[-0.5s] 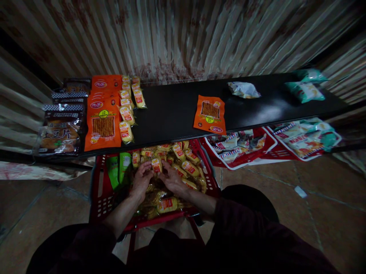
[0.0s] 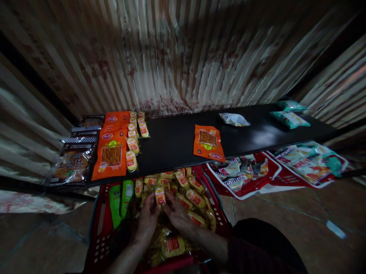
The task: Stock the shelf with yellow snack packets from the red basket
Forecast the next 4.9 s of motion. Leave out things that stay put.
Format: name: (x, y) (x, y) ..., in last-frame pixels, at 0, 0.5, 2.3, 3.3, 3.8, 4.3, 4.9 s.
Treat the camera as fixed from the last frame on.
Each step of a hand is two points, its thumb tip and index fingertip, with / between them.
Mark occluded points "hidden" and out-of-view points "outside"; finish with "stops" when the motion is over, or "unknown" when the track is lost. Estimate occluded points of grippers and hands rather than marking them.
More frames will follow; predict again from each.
yellow snack packet with red label: (160, 196) (160, 196) (148, 134) (146, 136) (146, 136) (145, 133) (145, 133)
left hand: (160, 207)/(157, 195) (159, 206)/(155, 194) (150, 139)/(144, 132) (151, 139)/(140, 134) (150, 141)/(141, 134) (150, 136)/(142, 131) (148, 137)/(142, 130)

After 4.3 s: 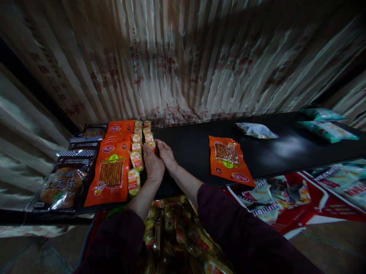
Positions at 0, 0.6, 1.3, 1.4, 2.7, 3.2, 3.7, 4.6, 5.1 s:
yellow snack packet with red label: (151, 145) (150, 145) (152, 146) (152, 146) (151, 154) stops
yellow snack packet with red label: hidden hidden hidden hidden hidden hidden hidden (176, 247) (167, 238)
left hand: (156, 149)/(147, 142) (153, 150)/(147, 141) (152, 152)/(148, 142) (152, 152)/(148, 141) outside/(179, 252) outside outside (173, 252)/(172, 237) (159, 237)/(157, 223)

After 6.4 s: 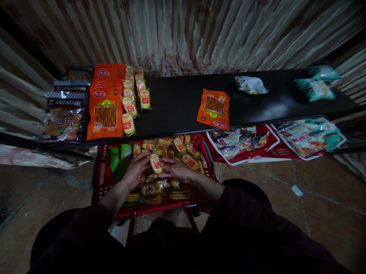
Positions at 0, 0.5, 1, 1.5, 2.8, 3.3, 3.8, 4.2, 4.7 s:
left hand: (152, 157)/(151, 154) (151, 157)/(148, 156) (152, 161)/(148, 160) (154, 162)/(152, 160) (152, 162)/(150, 160) (154, 163)/(150, 158) (152, 162)/(148, 158) (153, 162)/(152, 157) (156, 167)/(154, 158)

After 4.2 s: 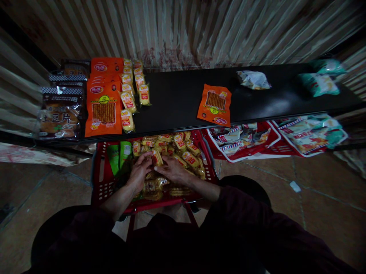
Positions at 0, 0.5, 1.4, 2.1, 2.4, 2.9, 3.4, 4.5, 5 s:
yellow snack packet with red label: (157, 158) (158, 156) (158, 156) (154, 117) (148, 101) (146, 102) (146, 101) (143, 96) (145, 102)
left hand: (153, 159)/(152, 154) (156, 164)/(154, 156) (157, 164)/(154, 155) (154, 128)/(148, 114) (151, 113)/(145, 97) (146, 111)/(141, 99) (142, 111)/(143, 105) (140, 108)/(142, 98) (140, 91)/(139, 84)
right hand: (154, 168)/(154, 162) (160, 166)/(156, 156) (160, 162)/(156, 157) (157, 123)/(155, 115) (151, 107)/(149, 103) (150, 107)/(150, 103) (151, 103)/(153, 99) (150, 85)/(146, 86) (149, 80)/(145, 81)

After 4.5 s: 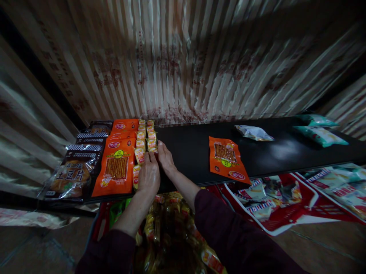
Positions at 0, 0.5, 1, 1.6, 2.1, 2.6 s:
yellow snack packet with red label: (153, 150) (154, 155) (156, 160) stops
left hand: (151, 164)/(152, 153) (152, 149)/(151, 141) (154, 138)/(150, 130) (151, 129)/(145, 124) (147, 126)/(144, 124) (142, 134)/(138, 128)

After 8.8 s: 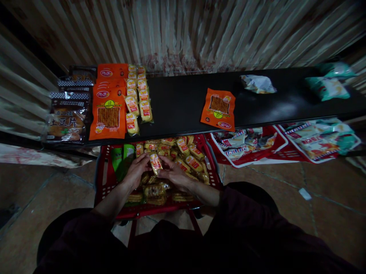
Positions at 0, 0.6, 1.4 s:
left hand: (152, 156)/(152, 155) (151, 156)/(151, 156) (157, 163)/(153, 158)

